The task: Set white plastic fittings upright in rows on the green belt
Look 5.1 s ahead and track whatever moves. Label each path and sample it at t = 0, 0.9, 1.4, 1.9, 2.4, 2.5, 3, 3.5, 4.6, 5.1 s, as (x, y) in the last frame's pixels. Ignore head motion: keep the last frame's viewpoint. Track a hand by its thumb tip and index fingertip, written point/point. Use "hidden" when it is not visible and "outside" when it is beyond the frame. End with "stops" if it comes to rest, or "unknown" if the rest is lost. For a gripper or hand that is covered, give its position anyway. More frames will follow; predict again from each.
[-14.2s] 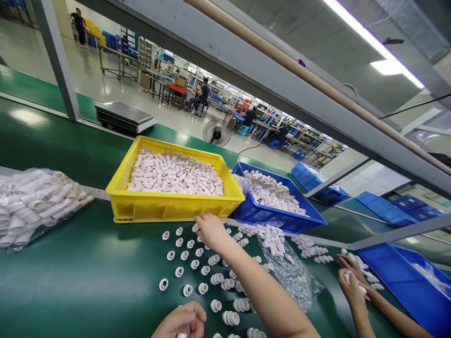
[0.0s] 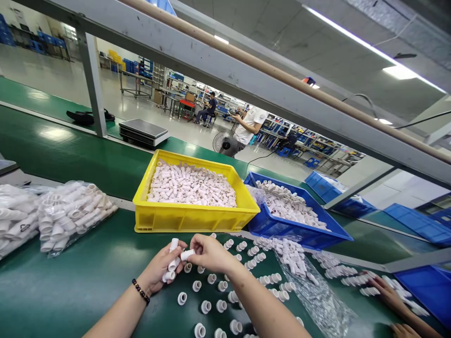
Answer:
handful of white plastic fittings: (172, 263) (170, 259) (172, 275) (170, 264) (168, 255) (169, 257) (171, 268) (163, 254) hidden hidden
white plastic fitting: (187, 254) (195, 241) stops
white plastic fitting: hidden hidden (187, 260) (197, 251) (196, 253) (197, 253) hidden hidden hidden hidden
white plastic fitting: hidden hidden hidden hidden hidden hidden hidden hidden (172, 259) (194, 255)
left hand: (183, 247)/(187, 247) (180, 245)/(183, 244) (189, 261)/(189, 261) unknown
right hand: (188, 260)/(190, 253) (198, 239)/(198, 240) (191, 260)/(187, 257) (203, 248)/(201, 249) (199, 250)/(200, 251) (199, 250)/(201, 252) (182, 258)/(184, 249) (188, 240)/(186, 240) (177, 261)/(177, 258) (198, 255)/(196, 254)

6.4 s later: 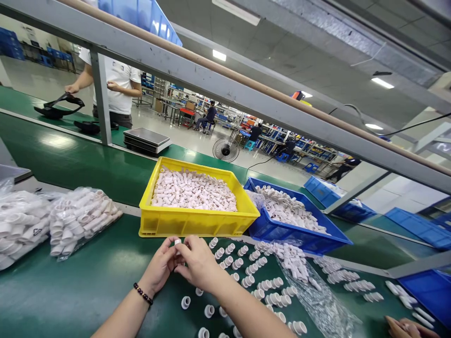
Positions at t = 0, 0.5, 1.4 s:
left hand: (180, 246)/(181, 242) (178, 246)/(180, 247) (167, 240)/(167, 239)
right hand: (179, 263)/(177, 248) (186, 247)/(182, 244) (185, 264)/(184, 264)

